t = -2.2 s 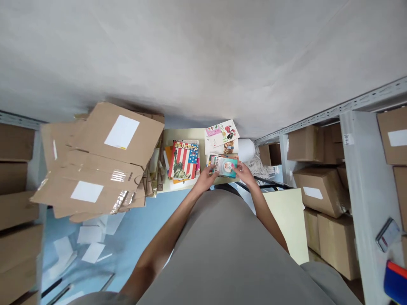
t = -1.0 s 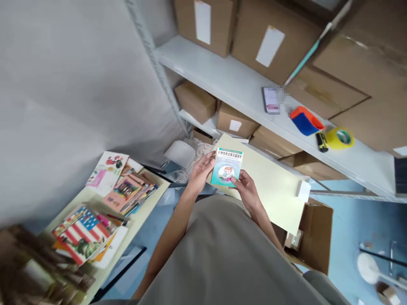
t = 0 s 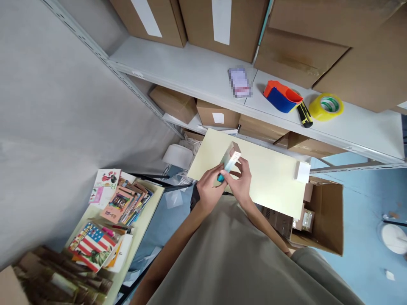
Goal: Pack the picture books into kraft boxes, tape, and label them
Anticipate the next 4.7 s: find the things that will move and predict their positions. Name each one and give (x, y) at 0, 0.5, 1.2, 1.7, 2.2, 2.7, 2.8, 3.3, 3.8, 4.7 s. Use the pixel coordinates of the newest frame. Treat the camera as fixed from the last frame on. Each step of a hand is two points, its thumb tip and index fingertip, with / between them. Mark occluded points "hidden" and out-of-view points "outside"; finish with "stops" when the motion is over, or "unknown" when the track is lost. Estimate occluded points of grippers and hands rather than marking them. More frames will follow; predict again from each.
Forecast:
small teal and white book: (229, 161) (223, 162) (219, 162) (235, 160) (226, 164) (225, 160) (229, 161) (227, 166) (217, 158) (221, 163)
left hand: (228, 173)/(225, 167) (215, 164)/(218, 160) (217, 166)/(216, 162) (229, 173)/(226, 161) (222, 167)/(220, 167) (226, 171)/(223, 164) (229, 173)/(228, 166) (221, 169)/(222, 168) (219, 168)/(214, 161) (213, 165)/(212, 160)
right hand: (223, 168)/(232, 156) (230, 161)/(228, 157) (226, 162)/(229, 153) (233, 159)/(230, 158) (227, 164)/(226, 161) (221, 166)/(223, 158) (226, 162)/(226, 160) (228, 163)/(226, 163) (220, 168)/(221, 160) (228, 165)/(223, 160)

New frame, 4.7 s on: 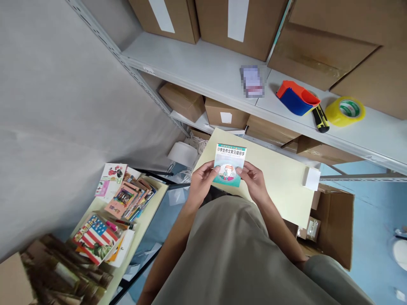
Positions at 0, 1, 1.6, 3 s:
small teal and white book: (229, 165) (216, 161) (229, 156) (215, 148)
left hand: (221, 167)/(219, 162) (197, 170)/(220, 158) (210, 160)/(218, 152) (214, 165)/(217, 161)
right hand: (236, 168)/(230, 162) (224, 171)/(225, 160) (230, 164)/(235, 155) (215, 149)/(219, 154)

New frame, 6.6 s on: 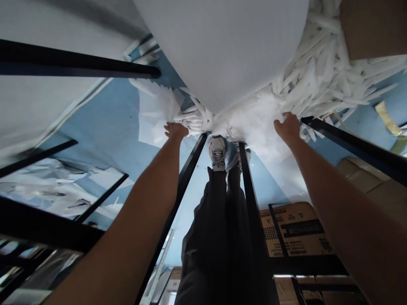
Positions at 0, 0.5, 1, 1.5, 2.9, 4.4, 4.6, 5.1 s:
white foam wrapping sheet: (261, 131) (238, 140) hidden hidden outside outside outside outside
left hand: (188, 130)/(179, 124) (169, 144)/(155, 130) unknown
right hand: (277, 122)/(281, 115) (252, 156)/(244, 151) unknown

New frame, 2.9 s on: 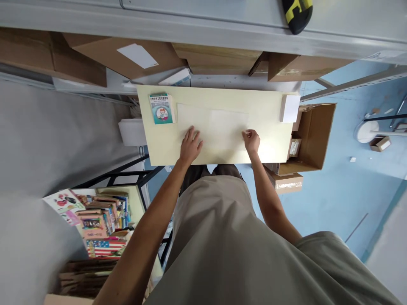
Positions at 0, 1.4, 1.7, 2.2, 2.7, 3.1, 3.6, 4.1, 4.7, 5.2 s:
small teal and white book: (162, 108) (162, 108) (162, 108) (161, 109) (150, 103) (225, 130) (222, 130) (218, 129) (219, 132) (219, 133)
white foam wrapping sheet: (212, 127) (209, 127) (210, 127) (212, 128) (213, 128) (207, 127) (208, 126) (203, 125) stops
left hand: (202, 142)/(201, 132) (201, 144)/(193, 128) (201, 144)/(194, 128) (167, 117)/(151, 114) (161, 111)/(150, 112) (226, 131)/(221, 133) (218, 130)/(215, 134) (210, 131)/(211, 137) (211, 131)/(211, 128) (210, 130)/(211, 133)
right hand: (244, 132)/(245, 132) (247, 128)/(248, 128) (212, 135)/(215, 121) (236, 131)/(244, 122) (241, 134)/(246, 133) (240, 135)/(244, 134) (242, 132)/(242, 136) (215, 135)/(216, 135) (222, 127)/(213, 125) (218, 130)/(212, 130)

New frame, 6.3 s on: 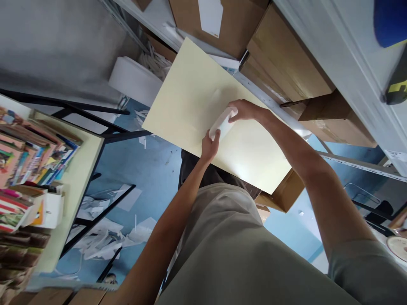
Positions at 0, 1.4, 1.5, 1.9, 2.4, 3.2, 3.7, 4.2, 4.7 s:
small teal and white book: (223, 124) (211, 120) (211, 120) (195, 86) (194, 80) stops
white foam wrapping sheet: (222, 120) (210, 112) (211, 112) (195, 79) (195, 74) stops
left hand: (219, 129)/(218, 131) (198, 117)/(198, 118) (198, 117)/(199, 118) (180, 80)/(185, 81) (153, 89)/(158, 89) outside outside outside outside
right hand: (227, 123)/(226, 115) (212, 124)/(220, 122) (212, 124)/(220, 123) (198, 95)/(206, 94) (190, 101)/(196, 98) outside/(18, 178) outside outside outside/(14, 230)

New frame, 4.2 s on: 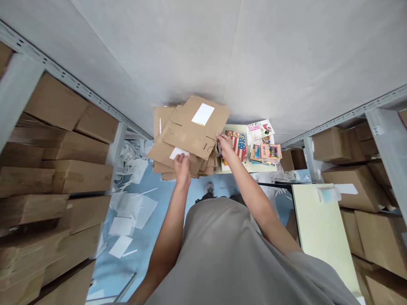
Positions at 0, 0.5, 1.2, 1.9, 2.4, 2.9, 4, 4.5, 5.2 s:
kraft box with white label: (197, 126) (246, 151) (321, 219) (336, 238) (340, 245) (343, 257) (336, 245) (335, 237) (335, 235)
left hand: (188, 151)/(182, 152) (230, 154)/(227, 152) (333, 209)/(320, 198) (348, 226)/(343, 216) (331, 241)/(332, 231) (324, 252)/(322, 232) (356, 234)/(347, 227) (358, 227)/(340, 219) (346, 225)/(342, 218)
right hand: (213, 130)/(217, 136) (272, 175)/(272, 175) (343, 249)/(341, 247) (355, 268)/(348, 265) (349, 254)/(348, 251) (348, 264)/(345, 258) (371, 282)/(348, 270) (364, 261)/(347, 260) (367, 257)/(350, 256)

